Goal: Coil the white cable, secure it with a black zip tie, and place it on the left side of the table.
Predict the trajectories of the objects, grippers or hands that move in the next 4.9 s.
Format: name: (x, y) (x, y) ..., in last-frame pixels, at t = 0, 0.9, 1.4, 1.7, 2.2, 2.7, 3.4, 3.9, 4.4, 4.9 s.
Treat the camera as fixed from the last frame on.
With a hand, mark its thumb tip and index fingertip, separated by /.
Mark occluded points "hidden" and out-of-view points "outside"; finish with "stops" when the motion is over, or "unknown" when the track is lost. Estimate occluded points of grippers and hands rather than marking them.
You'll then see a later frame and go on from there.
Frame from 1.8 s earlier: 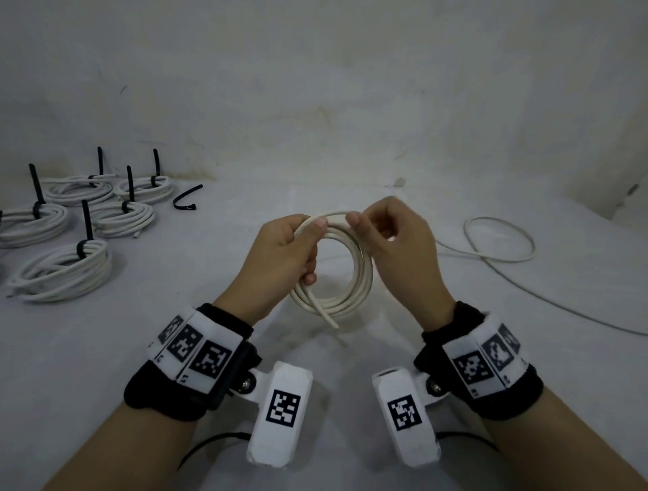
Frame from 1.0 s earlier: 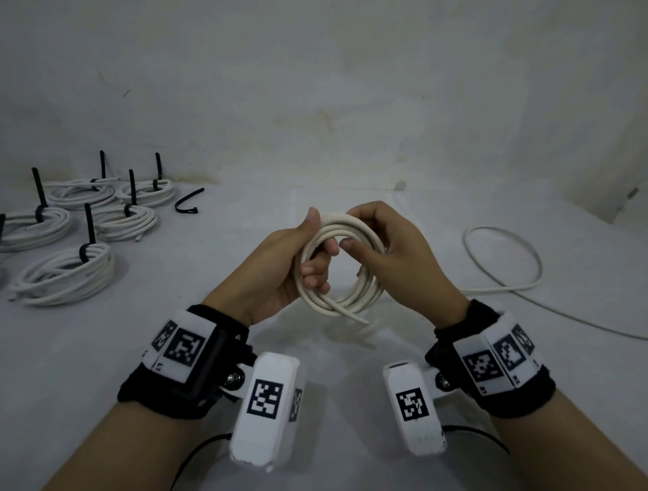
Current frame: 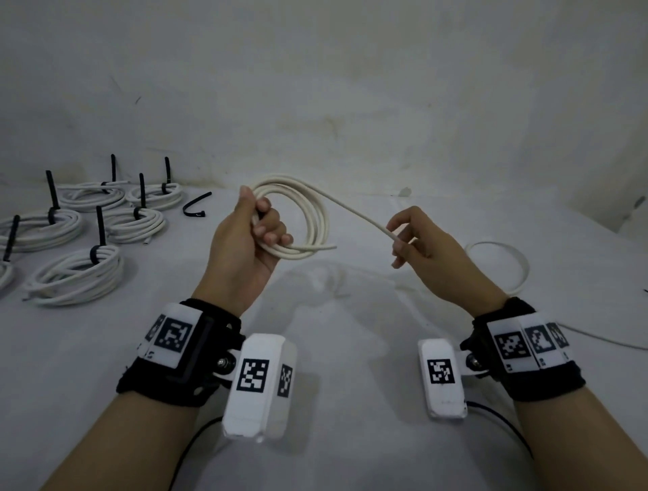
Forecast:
white cable: (292, 217) (317, 253) (339, 271) (364, 293) (311, 235) (281, 219) (326, 247) (350, 276) (347, 274) (342, 282)
left hand: (243, 185)/(262, 208) (306, 217)/(321, 242) (326, 232)/(340, 257) (342, 233)/(361, 274) (258, 185)/(283, 216) (229, 183)/(247, 205) (319, 215)/(327, 243) (345, 231)/(359, 262) (344, 243)/(338, 256) (337, 247)/(342, 232)
right hand: (394, 240)/(388, 234) (337, 280)/(322, 283) (360, 254)/(365, 249) (370, 233)/(381, 236) (410, 229)/(415, 227) (409, 244)/(404, 240) (342, 272)/(361, 262) (352, 243)/(368, 243) (349, 247)/(345, 216) (360, 254)/(343, 239)

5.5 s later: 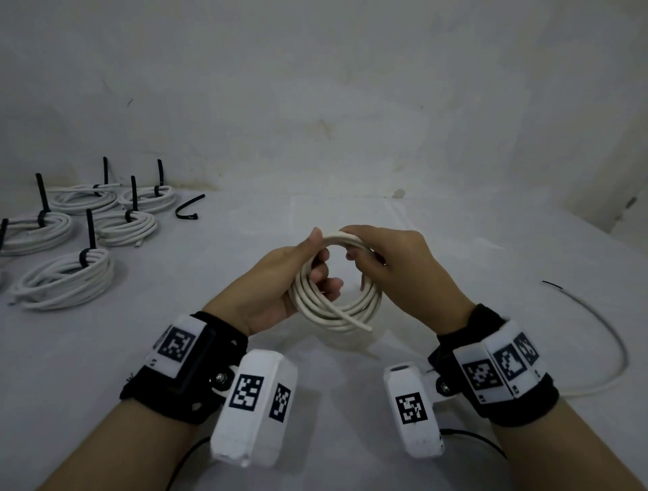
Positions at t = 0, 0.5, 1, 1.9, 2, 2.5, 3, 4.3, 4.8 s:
white cable: (337, 282) (323, 278) (255, 234) (341, 276) (343, 276) (338, 281) (339, 279) (278, 231) (301, 245)
left hand: (320, 228)/(330, 261) (305, 216)/(300, 249) (209, 197)/(219, 224) (327, 229)/(345, 265) (339, 226)/(347, 262) (338, 248)/(336, 238) (314, 221)/(319, 263) (238, 194)/(259, 223) (287, 205)/(293, 236)
right hand: (356, 246)/(342, 247) (346, 242)/(332, 244) (383, 266)/(368, 264) (340, 246)/(355, 242) (338, 241)/(351, 233) (360, 262)/(326, 226) (357, 250)/(337, 220) (345, 266)/(327, 262) (320, 289)/(319, 280)

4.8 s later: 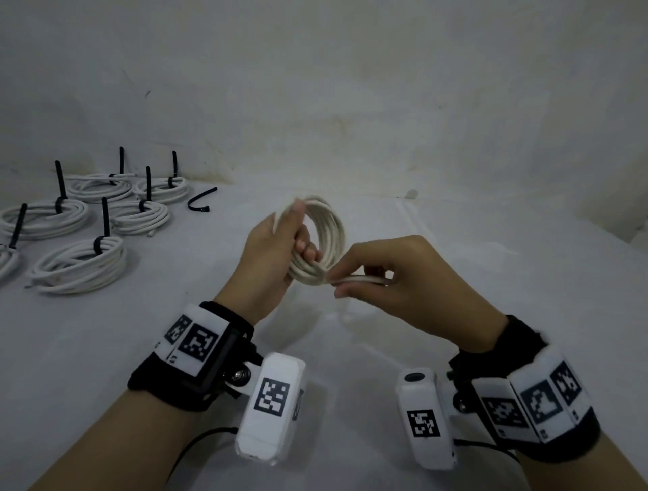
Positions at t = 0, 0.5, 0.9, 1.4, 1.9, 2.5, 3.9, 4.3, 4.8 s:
white cable: (313, 241) (351, 285) (335, 264) (342, 268) (330, 254) (326, 253) (126, 220) (103, 219) (109, 224)
left hand: (300, 201)/(305, 232) (356, 230)/(355, 264) (332, 224)/(331, 241) (330, 214)/(328, 244) (314, 203)/(315, 231) (297, 197)/(309, 230) (92, 179)/(100, 208) (73, 179)/(91, 205) (96, 198)/(95, 208)
right hand: (330, 287)/(330, 278) (355, 245)/(363, 244) (362, 247)/(359, 239) (360, 249)/(371, 219) (335, 258)/(350, 225) (339, 274)/(346, 243) (192, 164)/(193, 199) (198, 202)/(202, 200) (200, 192)/(200, 196)

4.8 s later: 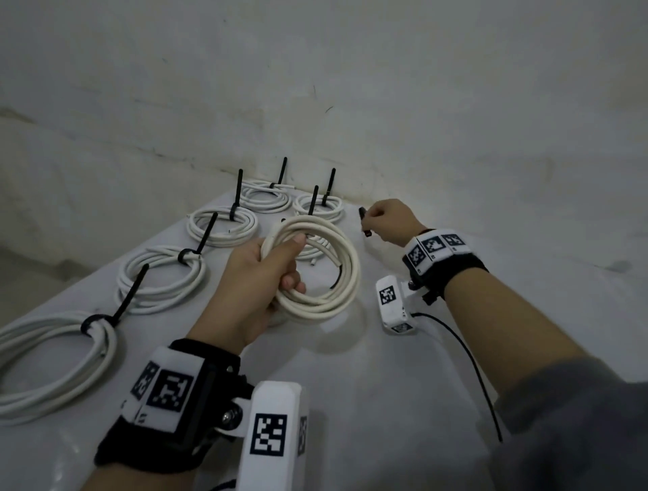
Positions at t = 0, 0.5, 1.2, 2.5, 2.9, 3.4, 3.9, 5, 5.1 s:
white cable: (311, 267) (449, 368) outside outside outside outside outside outside outside
black zip tie: (364, 222) (522, 296) outside outside outside outside outside outside outside
left hand: (303, 236)/(303, 249) (467, 325)/(464, 341) (621, 400)/(581, 440) outside outside outside outside outside outside/(647, 478)
right hand: (366, 223)/(367, 229) (530, 307)/(525, 324) (636, 415)/(633, 416) (622, 414)/(603, 446) outside outside (647, 435)/outside outside outside

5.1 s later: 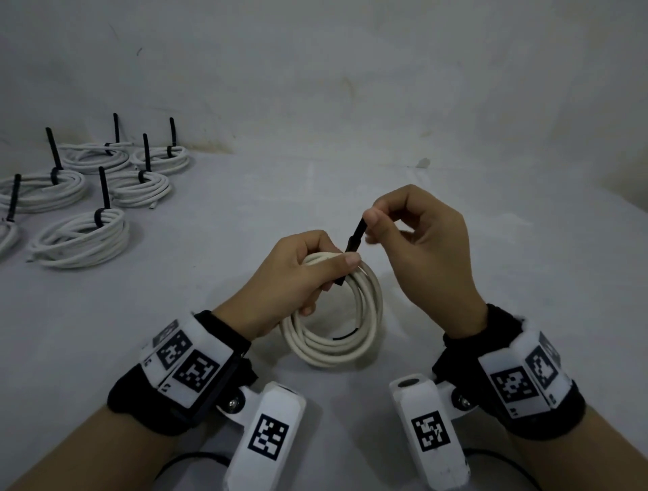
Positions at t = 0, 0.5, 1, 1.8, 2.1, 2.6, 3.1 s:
white cable: (331, 310) (327, 313) (332, 314) (332, 264) (326, 239) (215, 291) (24, 329)
black zip tie: (351, 247) (358, 245) (360, 245) (335, 199) (342, 172) (226, 228) (40, 273)
left hand: (359, 255)/(339, 262) (362, 257)/(352, 254) (360, 258)/(350, 260) (311, 248)/(323, 221) (313, 232)/(315, 187) (173, 277)/(198, 249) outside/(7, 294)
right hand: (363, 211)/(369, 219) (374, 202)/(378, 213) (364, 215)/(374, 226) (355, 249)/(340, 223) (353, 228)/(340, 202) (309, 267)/(298, 268) (307, 302)/(295, 277)

